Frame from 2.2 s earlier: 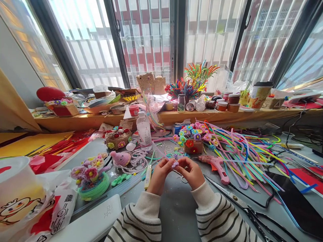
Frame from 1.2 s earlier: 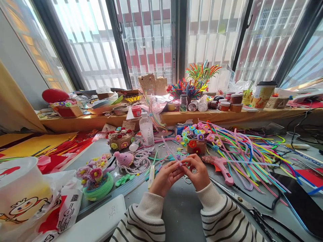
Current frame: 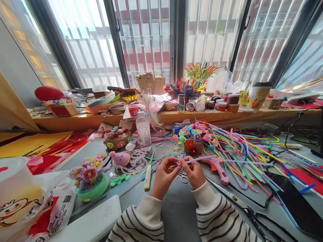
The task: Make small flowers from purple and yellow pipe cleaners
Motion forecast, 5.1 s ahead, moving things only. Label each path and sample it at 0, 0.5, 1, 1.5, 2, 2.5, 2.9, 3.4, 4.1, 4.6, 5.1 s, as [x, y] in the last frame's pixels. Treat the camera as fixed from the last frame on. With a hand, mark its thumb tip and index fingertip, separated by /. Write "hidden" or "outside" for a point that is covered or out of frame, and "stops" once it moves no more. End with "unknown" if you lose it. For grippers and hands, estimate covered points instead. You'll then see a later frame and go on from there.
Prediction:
purple pipe cleaner flower: [189, 161] [191, 162] [185, 163] [180, 166] [181, 171] [172, 159] [163, 160] [166, 164] [174, 174] [179, 182] [203, 177]
left hand: [180, 166]/[178, 162] [179, 164]/[180, 161] [177, 164]/[177, 156] [181, 170]/[183, 164] [180, 171]/[184, 170] [168, 162]/[168, 159] [155, 154]/[155, 153] [160, 153]/[163, 151] [171, 160]/[174, 161] [156, 156]/[160, 161] [152, 155]/[153, 154]
right hand: [181, 160]/[182, 166] [180, 162]/[179, 169] [180, 161]/[181, 167] [181, 165]/[183, 172] [180, 165]/[181, 171] [185, 160]/[182, 161] [177, 166]/[177, 168] [173, 177]/[174, 181] [180, 191]/[182, 199] [192, 196]/[193, 200] [198, 195]/[195, 197]

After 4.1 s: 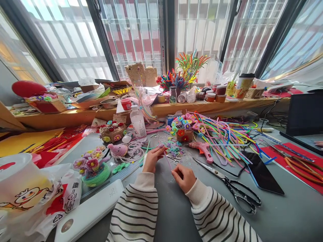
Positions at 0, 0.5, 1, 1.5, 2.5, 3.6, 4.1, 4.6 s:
purple pipe cleaner flower: [167, 159] [172, 165] [192, 159] [171, 167] [174, 167] [182, 172] [176, 186] [176, 186]
left hand: [165, 148]/[167, 148] [151, 145]/[155, 149] [148, 145]/[148, 144] [153, 149]/[153, 148] [151, 153]/[150, 153] [147, 147]/[142, 140] [146, 147]/[139, 139] [138, 146]/[133, 137]
right hand: [173, 172]/[174, 177] [183, 174]/[184, 177] [187, 173]/[185, 174] [184, 175]/[184, 180] [188, 176]/[185, 177] [184, 176]/[183, 180] [212, 154]/[211, 150] [204, 133]/[204, 137]

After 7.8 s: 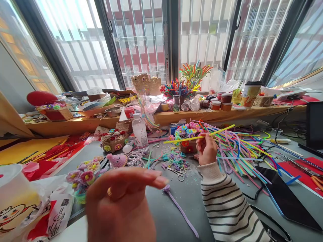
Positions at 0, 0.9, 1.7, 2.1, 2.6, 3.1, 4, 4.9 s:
yellow pipe cleaner: [200, 136] [162, 143] [143, 150] [148, 148] [148, 150] [145, 150] [138, 147] [130, 141]
left hand: [138, 183]/[144, 169] [163, 143]/[164, 144] [169, 146]/[171, 146] [167, 146]/[169, 146] [172, 148]/[172, 148] [175, 150]/[175, 151] [172, 149]/[172, 149] [169, 148]/[169, 147]
right hand: [208, 134]/[202, 136] [186, 142]/[181, 142] [182, 144]/[179, 142] [183, 143]/[180, 143] [181, 145]/[180, 143] [181, 145]/[181, 144] [177, 150]/[174, 147] [176, 150]/[172, 147]

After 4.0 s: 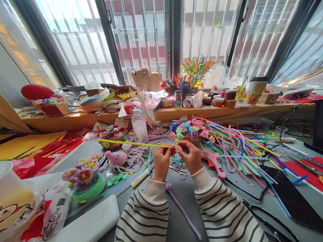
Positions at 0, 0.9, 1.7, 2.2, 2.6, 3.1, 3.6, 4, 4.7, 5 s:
yellow pipe cleaner: [138, 144] [129, 138] [142, 139] [143, 137] [150, 137] [146, 139] [143, 136] [137, 138] [142, 142] [145, 137]

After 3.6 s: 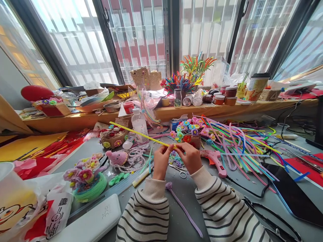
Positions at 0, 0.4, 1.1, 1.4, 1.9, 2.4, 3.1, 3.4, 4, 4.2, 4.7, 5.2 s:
yellow pipe cleaner: [143, 135] [137, 137] [142, 140] [145, 136] [142, 141] [141, 138] [147, 129] [136, 126] [135, 168] [159, 186] [169, 187] [177, 187]
left hand: [173, 146]/[174, 146] [174, 147]/[173, 144] [173, 146]/[174, 147] [174, 146]/[175, 148] [171, 145]/[173, 147] [173, 146]/[174, 149] [171, 145]/[172, 150] [172, 146]/[172, 150] [175, 147]/[176, 144] [178, 150]/[180, 145] [179, 149]/[181, 149] [182, 150]/[182, 154]
right hand: [175, 148]/[175, 147] [176, 148]/[175, 145] [176, 148]/[174, 147] [176, 148]/[174, 147] [177, 147]/[173, 145] [178, 146]/[175, 147] [177, 149]/[174, 149] [176, 150]/[175, 150] [180, 145]/[177, 143] [182, 142]/[180, 143] [184, 143]/[184, 146] [183, 143]/[182, 147]

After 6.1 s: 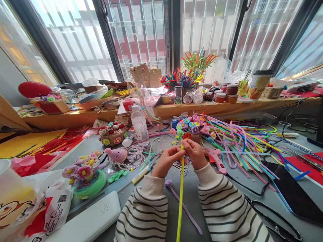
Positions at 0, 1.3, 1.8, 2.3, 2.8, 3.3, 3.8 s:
yellow pipe cleaner: [182, 188] [169, 187] [169, 189] [162, 188] [156, 187] [156, 192] [158, 193]
large black-handled scissors: [257, 211] [257, 211] [245, 200] [236, 198] [193, 177] [192, 179] [193, 180]
left hand: [184, 152]/[182, 157] [176, 145]/[177, 148] [178, 147]/[178, 148] [173, 147]/[175, 148] [167, 147]/[169, 150] [173, 154]/[173, 160] [176, 157]/[178, 162]
right hand: [183, 142]/[185, 149] [227, 179]/[227, 181] [272, 229]/[267, 225] [249, 224]/[238, 221] [206, 195]/[195, 198] [203, 200]/[194, 202] [201, 199]/[197, 205]

